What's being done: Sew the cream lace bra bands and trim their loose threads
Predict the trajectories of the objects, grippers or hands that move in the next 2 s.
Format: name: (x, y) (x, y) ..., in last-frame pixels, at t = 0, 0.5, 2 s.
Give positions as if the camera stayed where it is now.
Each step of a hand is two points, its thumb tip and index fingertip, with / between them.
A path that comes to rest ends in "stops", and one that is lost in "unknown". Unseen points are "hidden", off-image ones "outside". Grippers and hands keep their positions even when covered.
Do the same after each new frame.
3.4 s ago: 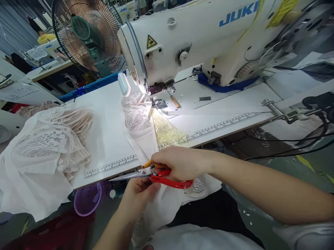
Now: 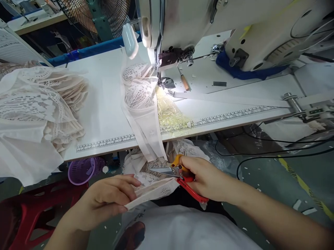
red and yellow handled scissors: (180, 176) (190, 183) (214, 180)
cream lace bra: (154, 189) (157, 187) (178, 185)
left hand: (128, 203)/(131, 212) (131, 176)/(131, 175) (180, 162)/(175, 170)
right hand: (187, 179)/(191, 177) (191, 184)/(195, 187) (218, 200)/(218, 184)

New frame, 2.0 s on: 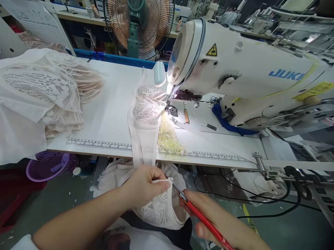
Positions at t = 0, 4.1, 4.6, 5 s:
red and yellow handled scissors: (196, 211) hidden (172, 183) (146, 214)
cream lace bra: (146, 117) hidden (145, 216) (123, 226)

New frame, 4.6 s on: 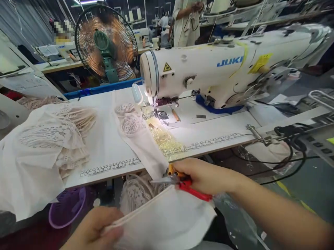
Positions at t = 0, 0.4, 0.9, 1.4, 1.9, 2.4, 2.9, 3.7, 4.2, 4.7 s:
red and yellow handled scissors: (180, 181) (167, 219) (163, 190) (158, 184) (154, 183) (155, 185) (191, 216) (183, 216) (183, 200) (183, 201)
cream lace bra: (167, 221) (153, 241) (168, 213) (170, 208) (167, 209) (170, 207) (156, 210) (156, 214) (170, 215) (174, 208)
left hand: (122, 230)/(123, 236) (124, 216)/(121, 227) (163, 205)/(163, 208) (161, 200)/(154, 206) (159, 197)/(153, 203) (164, 193)/(166, 195) (154, 192)/(152, 196) (158, 193)/(152, 200) (167, 200)/(162, 195) (147, 204)/(149, 206)
right hand: (182, 184)/(182, 185) (176, 217)/(173, 215) (173, 196)/(173, 190) (171, 186)/(173, 182) (168, 186)/(171, 181) (167, 188)/(170, 182) (189, 237)/(197, 220) (172, 226)/(186, 220) (167, 205)/(177, 197) unknown

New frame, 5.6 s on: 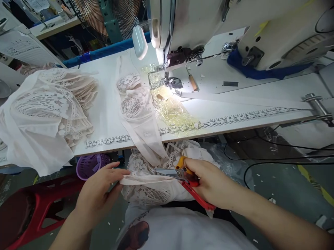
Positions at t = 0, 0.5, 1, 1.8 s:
red and yellow handled scissors: (185, 178) (190, 189) (197, 191) (225, 160)
cream lace bra: (154, 189) (153, 195) (158, 189) (194, 190)
left hand: (121, 181)/(128, 179) (122, 199)/(121, 205) (130, 174)/(130, 164) (189, 168)/(191, 153)
right hand: (187, 183)/(196, 179) (191, 191)/(200, 186) (193, 193)/(203, 195) (192, 162)/(205, 160)

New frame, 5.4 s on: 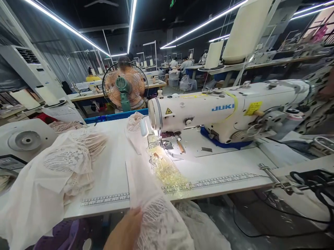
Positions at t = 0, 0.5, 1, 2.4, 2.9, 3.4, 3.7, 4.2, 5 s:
red and yellow handled scissors: hidden (193, 228) outside (153, 216) (190, 243) outside outside outside outside
cream lace bra: hidden (148, 236) hidden outside outside outside outside outside outside

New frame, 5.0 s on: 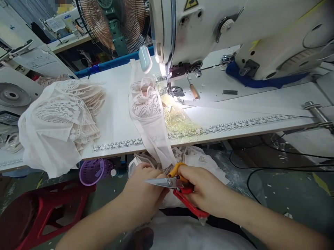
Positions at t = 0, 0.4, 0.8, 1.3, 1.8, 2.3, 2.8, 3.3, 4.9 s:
red and yellow handled scissors: (177, 186) (190, 187) (204, 188) (220, 164) (227, 171) (221, 161) (216, 175) (198, 175) (168, 200)
cream lace bra: (168, 198) (160, 193) (166, 195) (196, 194) (193, 192) (193, 191) (180, 188) (163, 176) (147, 205)
left hand: (164, 183)/(164, 190) (132, 182)/(135, 185) (146, 174)/(150, 173) (187, 172)/(198, 157) (187, 167)/(193, 176) (191, 169)/(193, 181) (185, 164)/(180, 174) (154, 153)/(152, 154) (135, 222)/(131, 230)
right hand: (186, 190)/(187, 189) (192, 189)/(199, 187) (204, 190)/(212, 195) (193, 169)/(202, 165) (199, 165)/(207, 167) (193, 164)/(204, 162) (219, 192)/(205, 181) (184, 175)/(188, 172) (175, 210)/(174, 213)

